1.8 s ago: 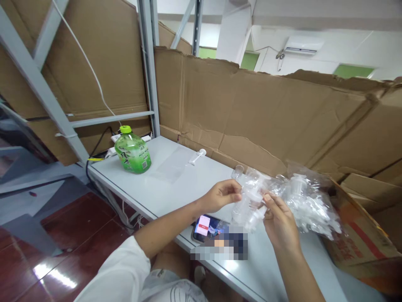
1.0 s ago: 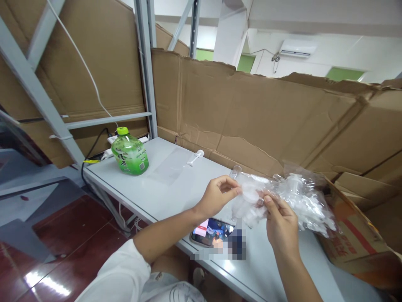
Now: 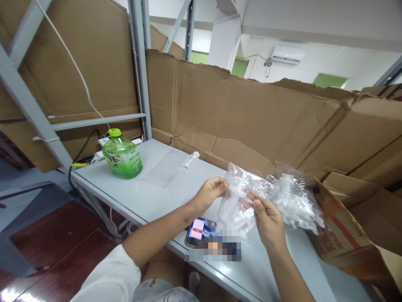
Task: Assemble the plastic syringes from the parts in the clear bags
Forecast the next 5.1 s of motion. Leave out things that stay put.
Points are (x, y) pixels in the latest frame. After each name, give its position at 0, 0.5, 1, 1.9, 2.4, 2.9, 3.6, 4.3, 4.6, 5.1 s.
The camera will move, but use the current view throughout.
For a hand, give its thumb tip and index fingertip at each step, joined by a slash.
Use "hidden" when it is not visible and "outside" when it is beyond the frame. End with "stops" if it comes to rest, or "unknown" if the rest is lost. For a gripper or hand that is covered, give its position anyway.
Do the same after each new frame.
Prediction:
small clear bag of white parts: (236, 204) (226, 193) (210, 176) (211, 173) stops
clear syringe barrel: (231, 173) (231, 173) (231, 173) (241, 171) (271, 200) (269, 200) (259, 203) stops
small white syringe tip cap: hidden hidden hidden hidden hidden (237, 185) (235, 196) (234, 195) (233, 194) (235, 197)
left hand: (230, 184)/(226, 189) (216, 173)/(215, 176) (208, 166)/(206, 168) (237, 178)/(238, 170) (240, 195)/(249, 190) (245, 192)/(245, 186) (240, 196)/(239, 195) (239, 202)/(240, 195) (238, 199)/(236, 196) (238, 198)/(236, 199)
right hand: (255, 200)/(250, 191) (254, 199)/(253, 186) (252, 207)/(250, 203) (262, 207)/(262, 200) (276, 204)/(283, 196) (273, 206)/(279, 198) (260, 212)/(266, 198) (262, 211)/(264, 200) (261, 212)/(263, 200) (259, 218)/(263, 208)

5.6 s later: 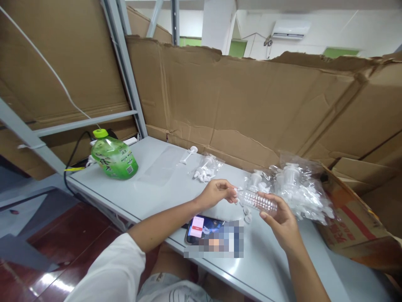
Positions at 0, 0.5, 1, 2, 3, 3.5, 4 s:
clear syringe barrel: (258, 200) (259, 202) (258, 202) (255, 200) (252, 205) (251, 201) (248, 204)
small white syringe tip cap: (235, 192) (234, 195) (237, 198) (231, 193) (237, 203) (228, 189) (234, 197)
left hand: (237, 193)/(235, 193) (237, 197)/(236, 195) (238, 202)/(239, 199) (238, 197)/(234, 196) (238, 206)/(236, 204) (237, 188)/(234, 191) (236, 199)/(232, 200)
right hand: (263, 210)/(265, 196) (264, 212)/(266, 198) (265, 207)/(264, 196) (260, 207)/(262, 196) (264, 201)/(256, 200) (254, 211)/(258, 194) (258, 204)/(251, 202)

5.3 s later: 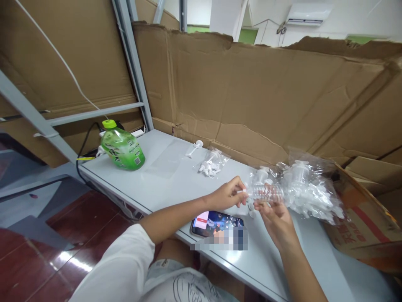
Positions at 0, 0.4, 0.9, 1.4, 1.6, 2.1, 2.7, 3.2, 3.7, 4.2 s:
clear syringe barrel: (266, 194) (274, 197) (272, 194) (262, 197) (253, 201) (250, 207) (255, 207) (259, 217) (263, 220) (265, 219)
white syringe plunger: (195, 148) (195, 148) (196, 147) (218, 146) (228, 164) (244, 171) (254, 174) (263, 177) (268, 182) (268, 188)
small white syringe tip cap: (243, 194) (258, 197) hidden hidden hidden hidden hidden hidden hidden hidden
left hand: (249, 196)/(244, 192) (232, 176)/(232, 174) (193, 154)/(191, 153) (213, 139)/(208, 144) (234, 143)/(229, 153) (240, 142)/(242, 161) (243, 145)/(245, 163) (248, 145)/(258, 164) (253, 151)/(263, 168) (271, 185)/(277, 186)
right hand: (265, 204)/(266, 187) (275, 201)/(276, 191) (271, 199)/(271, 185) (258, 202)/(262, 190) (251, 208)/(254, 193) (251, 212)/(246, 197) (250, 209)/(254, 194) (267, 206)/(249, 208) (270, 204)/(249, 212) (275, 203)/(252, 209)

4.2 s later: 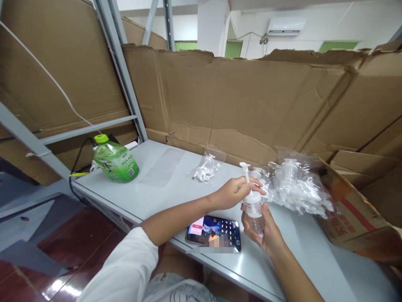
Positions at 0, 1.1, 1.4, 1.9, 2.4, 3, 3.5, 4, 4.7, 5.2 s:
clear syringe barrel: (255, 218) (236, 219) (243, 204) (243, 190) (242, 180) (229, 189) (227, 185) (198, 215) (196, 214) (195, 210)
white syringe plunger: (249, 186) (248, 205) (258, 209) (251, 216) (251, 199) (237, 203) (232, 207) (208, 239) (198, 229) (201, 201)
flat clear plastic bag: (163, 167) (163, 167) (163, 167) (163, 167) (164, 167) (172, 176) (172, 177) (173, 178) (164, 189) (171, 187)
small white syringe tip cap: hidden hidden hidden hidden (231, 165) (219, 176) (218, 171) (186, 201) hidden hidden
left hand: (256, 184)/(263, 184) (257, 193)/(261, 188) (263, 218)/(258, 204) (251, 215)/(256, 202) (153, 178)/(157, 176) (169, 189)/(170, 187) (168, 188)/(170, 189) (182, 195)/(183, 197) (191, 205)/(198, 201) (202, 206)/(206, 208)
right hand: (264, 200)/(243, 209) (246, 220)/(237, 204) (273, 207)/(249, 204) (257, 218)/(245, 212) (261, 211)/(255, 198) (249, 213)/(242, 202) (243, 217)/(234, 206) (225, 245)/(210, 236) (222, 241)/(197, 236) (215, 220)/(194, 216)

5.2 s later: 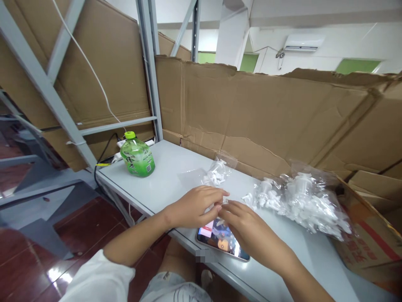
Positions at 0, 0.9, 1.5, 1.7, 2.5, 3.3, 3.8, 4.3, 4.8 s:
clear syringe barrel: (213, 210) (213, 201) (239, 202) (273, 193) (295, 215) (278, 236) (276, 239) (278, 240) (280, 239)
white syringe plunger: (223, 201) (233, 193) (258, 187) (303, 184) (305, 189) (270, 212) (266, 217) (269, 217) (272, 216)
flat clear plastic bag: (198, 185) (229, 185) (261, 174) (305, 173) (300, 192) (273, 219) (271, 219) (276, 220) (276, 222)
white cone nozzle: hidden hidden hidden hidden (245, 200) (241, 157) (248, 181) (246, 196) (246, 202)
left hand: (220, 208)/(222, 210) (224, 173)/(225, 174) (249, 159)/(246, 152) (241, 176)/(242, 173) (244, 206)/(247, 204) (243, 156)/(242, 154) (249, 183)/(253, 177) (244, 191)/(254, 190) (255, 180)/(264, 188)
right hand: (230, 223)/(211, 216) (284, 203)/(265, 174) (254, 194)/(258, 178) (294, 188)/(301, 179) (303, 199)/(299, 192) (272, 218)/(266, 204) (269, 226)/(262, 209) (268, 228)/(263, 209) (271, 226)/(267, 207)

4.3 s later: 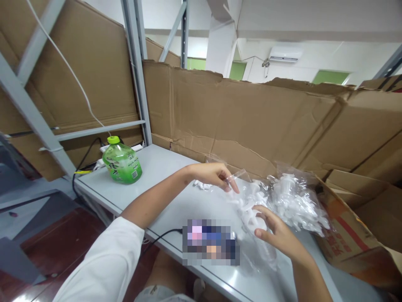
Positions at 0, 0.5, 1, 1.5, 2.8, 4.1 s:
clear syringe barrel: (263, 241) (264, 239) (268, 223) (283, 211) (285, 224) (266, 237)
white syringe plunger: (254, 218) (257, 217) (275, 202) (290, 188) (283, 195) (257, 215)
flat clear plastic bag: (254, 221) (256, 222) (273, 204) (290, 191) (280, 209) (257, 224)
white cone nozzle: (233, 199) (233, 204) (247, 227) hidden hidden hidden
left hand: (229, 194)/(239, 192) (238, 182)/(248, 189) (236, 178)/(239, 175) (246, 230)/(255, 222) (225, 193)/(229, 194) (237, 183)/(249, 171)
right hand: (254, 229)/(249, 210) (256, 227)/(252, 208) (275, 208)/(276, 196) (292, 201)/(293, 192) (282, 202)/(282, 197) (253, 222)/(250, 206)

